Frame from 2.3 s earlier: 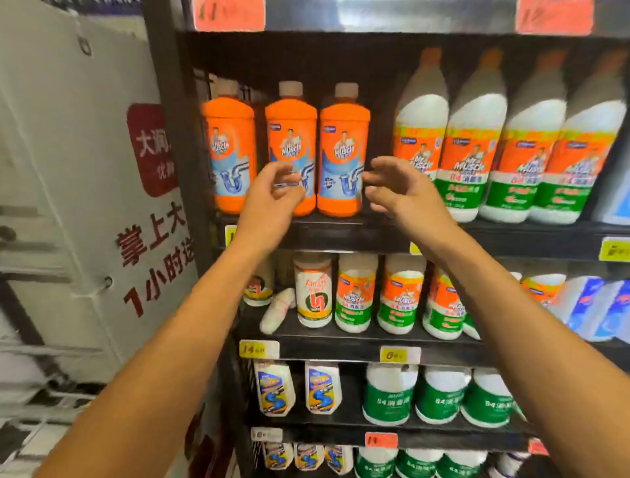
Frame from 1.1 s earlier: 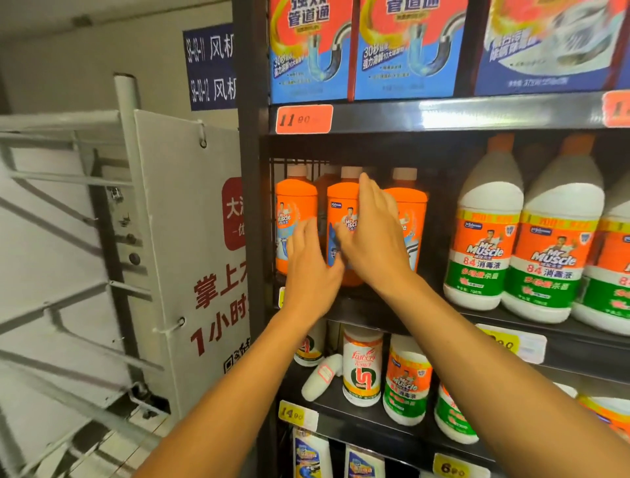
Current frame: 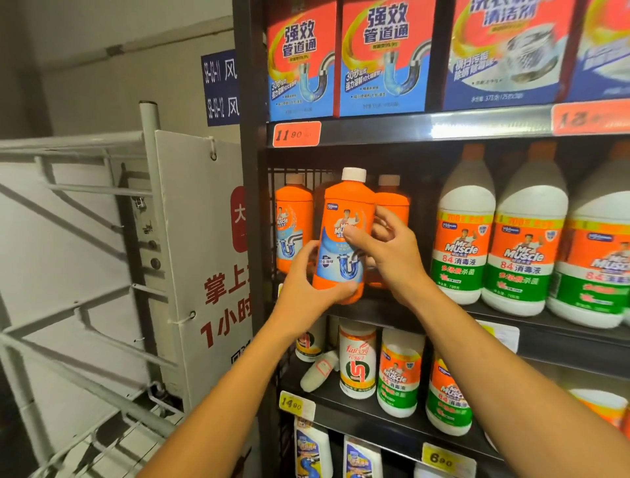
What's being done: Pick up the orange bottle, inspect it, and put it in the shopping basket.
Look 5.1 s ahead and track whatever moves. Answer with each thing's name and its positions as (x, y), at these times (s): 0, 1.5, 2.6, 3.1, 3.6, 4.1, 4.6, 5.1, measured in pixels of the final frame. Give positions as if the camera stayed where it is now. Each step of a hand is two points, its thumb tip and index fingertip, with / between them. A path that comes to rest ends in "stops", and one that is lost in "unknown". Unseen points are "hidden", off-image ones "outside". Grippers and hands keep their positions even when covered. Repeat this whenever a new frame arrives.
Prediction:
orange drain cleaner bottle: (345, 238) (358, 360) (377, 394) (383, 399) (391, 394) (391, 387) (395, 390) (382, 395)
left hand: (353, 290)/(331, 248) (344, 415)/(352, 382) (334, 430)/(355, 418) (382, 469)/(365, 422) (397, 448)/(371, 409) (384, 449)/(390, 419) (385, 443)/(392, 413) (383, 450)/(377, 386)
right hand: (348, 234)/(357, 211) (377, 353)/(367, 340) (401, 377)/(379, 362) (385, 383)/(381, 374) (390, 373)/(393, 366) (407, 372)/(394, 362) (398, 376)/(392, 363) (359, 463)/(376, 361)

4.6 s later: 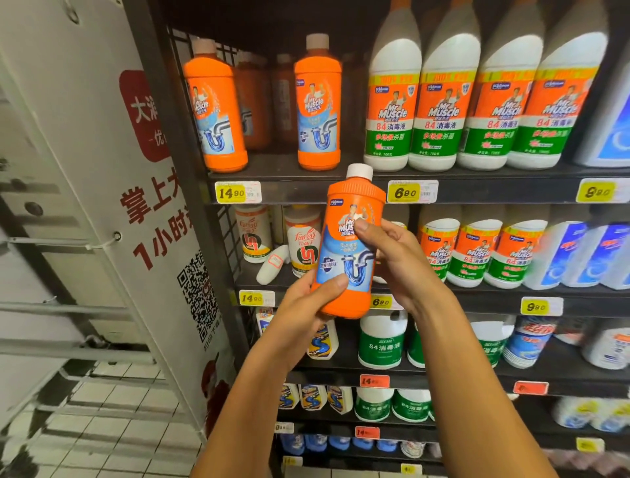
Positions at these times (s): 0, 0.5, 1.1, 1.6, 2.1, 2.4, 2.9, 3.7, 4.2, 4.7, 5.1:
orange drain cleaner bottle: (349, 243) (339, 250) (339, 248) (339, 244) (328, 239) (329, 243) (335, 217) (339, 194) (360, 196) (374, 201) (347, 230)
left hand: (348, 282)/(348, 265) (344, 294)/(331, 250) (332, 309)/(332, 250) (338, 268)/(340, 258) (316, 199)/(333, 235) (322, 215)/(331, 235) (325, 243)/(331, 220) (341, 245)/(325, 185) (359, 247)/(315, 183) (375, 266)/(341, 200) (364, 275)/(346, 234)
right hand: (353, 227)/(344, 224) (331, 298)/(334, 215) (329, 266)/(338, 213) (337, 199)/(336, 194) (332, 180)/(319, 221) (330, 185)/(321, 214) (338, 191)/(334, 177) (350, 210)/(347, 151) (385, 188)/(365, 163) (423, 169)/(374, 160) (347, 215)/(352, 185)

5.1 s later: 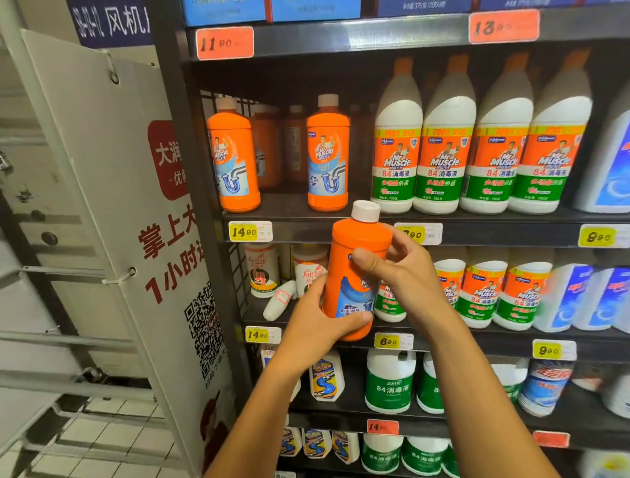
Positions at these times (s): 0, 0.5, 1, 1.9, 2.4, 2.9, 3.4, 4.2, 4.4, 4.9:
orange drain cleaner bottle: (355, 273) (354, 295) (354, 306) (375, 299) (358, 289) (352, 288) (314, 233) (276, 160) stops
left hand: (372, 318)/(354, 276) (355, 328)/(359, 304) (337, 317)/(369, 311) (382, 334)/(343, 295) (358, 340)/(343, 288) (347, 310)/(340, 278) (317, 274)/(302, 228) (279, 183)/(274, 164) (282, 185)/(265, 164) (289, 194)/(254, 161)
right hand: (356, 259)/(361, 230) (358, 273)/(362, 240) (375, 280)/(379, 250) (402, 293)/(363, 287) (345, 302)/(366, 247) (346, 330)/(361, 257) (316, 240)/(327, 189) (265, 142)/(282, 139) (266, 144)/(286, 138) (320, 147)/(347, 125)

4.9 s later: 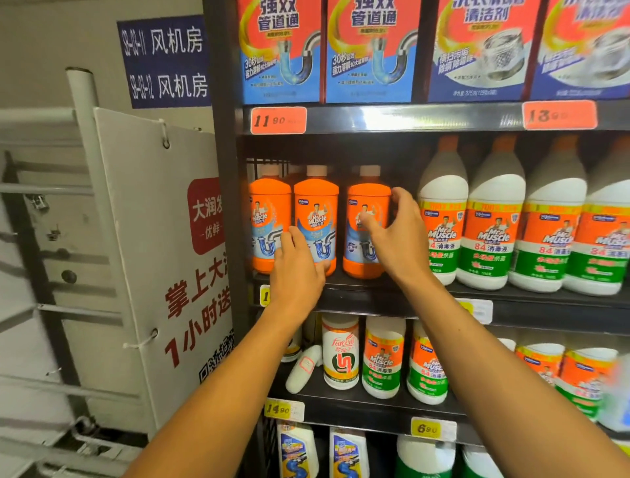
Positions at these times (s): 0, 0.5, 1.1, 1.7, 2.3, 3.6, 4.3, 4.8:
orange drain cleaner bottle: (367, 223) (367, 224) (378, 264) (409, 410) (420, 432) (415, 428) (408, 413) (413, 387)
left hand: (326, 260)/(292, 224) (331, 263)/(301, 228) (382, 326)/(369, 290) outside/(394, 419) outside/(401, 435) outside/(409, 437) (395, 401)/(396, 411) (402, 419)/(405, 400)
right hand: (362, 215)/(388, 194) (357, 225)/(376, 209) (375, 265)/(391, 236) (410, 402)/(414, 354) (429, 447)/(422, 378) (423, 411)/(409, 376) (415, 354)/(390, 364) (419, 354)/(414, 326)

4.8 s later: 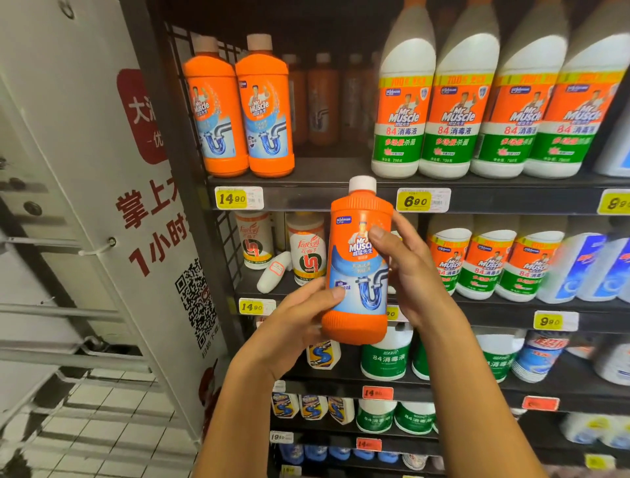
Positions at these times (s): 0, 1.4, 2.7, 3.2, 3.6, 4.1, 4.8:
orange drain cleaner bottle: (358, 263) (359, 232) (351, 211) (365, 210) (392, 215) (423, 213) (276, 419)
left hand: (345, 289)/(354, 278) (341, 271)/(342, 251) (362, 252)/(333, 234) (377, 249)/(343, 231) (366, 209)/(367, 211) (415, 282)/(398, 232) outside/(270, 431)
right hand: (365, 232)/(365, 210) (366, 198)/(351, 197) (365, 179)/(350, 182) (372, 181)/(359, 186) (423, 178)/(386, 191) (427, 194)/(411, 177) (270, 474)/(248, 386)

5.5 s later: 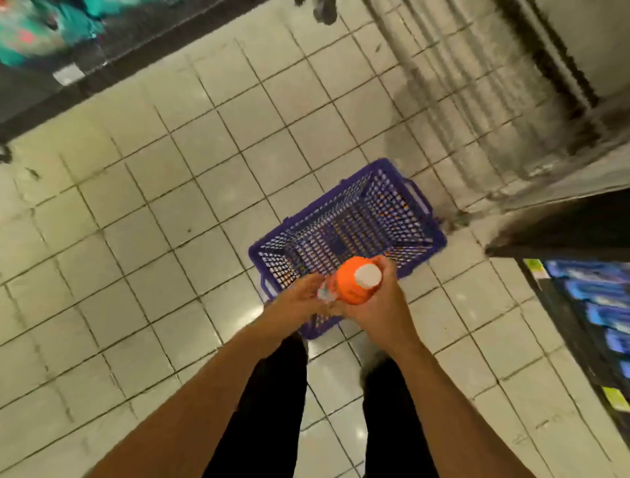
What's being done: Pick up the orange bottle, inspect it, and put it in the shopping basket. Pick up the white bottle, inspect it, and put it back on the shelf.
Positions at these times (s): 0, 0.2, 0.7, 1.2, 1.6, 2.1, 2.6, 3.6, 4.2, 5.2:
orange drain cleaner bottle: (351, 282) (304, 268) (288, 249) (284, 254) (284, 254) hidden hidden hidden hidden hidden
left hand: (326, 311)/(328, 288) (269, 279)/(272, 269) (238, 256)/(241, 255) (244, 259)/(248, 257) (233, 288)/(239, 286) outside unknown
right hand: (327, 307)/(365, 262) (292, 281)/(320, 250) (282, 262)/(297, 237) (283, 269)/(296, 239) (343, 272)/(350, 255) unknown

